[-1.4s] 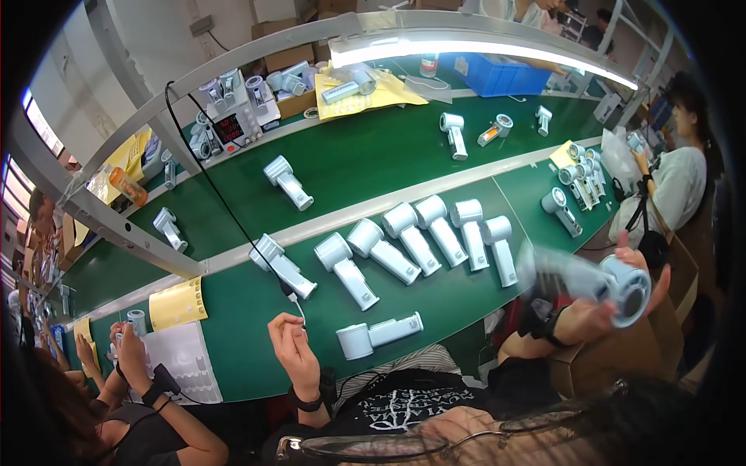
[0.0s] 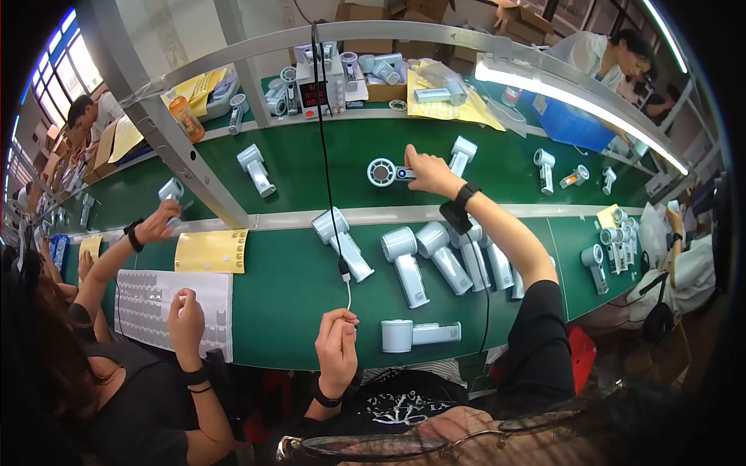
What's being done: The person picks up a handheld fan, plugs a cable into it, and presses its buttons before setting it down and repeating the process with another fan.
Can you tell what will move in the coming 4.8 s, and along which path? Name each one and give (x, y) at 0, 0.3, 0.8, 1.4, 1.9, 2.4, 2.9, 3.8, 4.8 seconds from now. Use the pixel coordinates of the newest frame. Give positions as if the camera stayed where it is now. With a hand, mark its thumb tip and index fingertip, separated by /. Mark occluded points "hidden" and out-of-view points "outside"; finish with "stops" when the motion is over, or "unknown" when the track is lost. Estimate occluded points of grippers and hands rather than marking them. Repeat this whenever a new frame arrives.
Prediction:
light blue handheld fan: (390, 174) (441, 200) (464, 280) (457, 274) (455, 283) (459, 305) (463, 313) (606, 320) (456, 159)
left hand: (347, 322)/(354, 327) (377, 327)/(382, 336) (426, 338)/(425, 336) (417, 324)/(415, 328) (413, 327)/(409, 328) (403, 337)/(401, 344) (393, 329)/(401, 341) (343, 316)/(352, 324) (338, 323)/(347, 327)
right hand: (410, 185)/(409, 164) (435, 237)/(429, 192) (461, 299)/(434, 257) (428, 300)/(437, 257) (420, 316)/(443, 263) (459, 321)/(478, 245) (462, 333)/(496, 274) (601, 314)/(626, 231) (386, 172)/(397, 155)

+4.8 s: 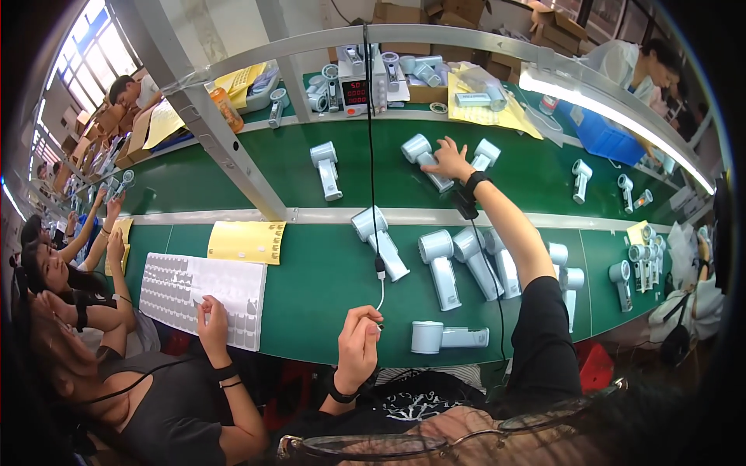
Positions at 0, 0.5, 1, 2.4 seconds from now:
light blue handheld fan: (425, 161) (463, 208) (544, 339) (502, 311)
left hand: (371, 322)/(379, 326) (390, 334)/(393, 344) (452, 347)/(454, 347) (434, 337)/(433, 337)
right hand: (425, 175)/(437, 158) (460, 222)/(462, 192) (499, 309)/(472, 282) (443, 327)/(466, 285)

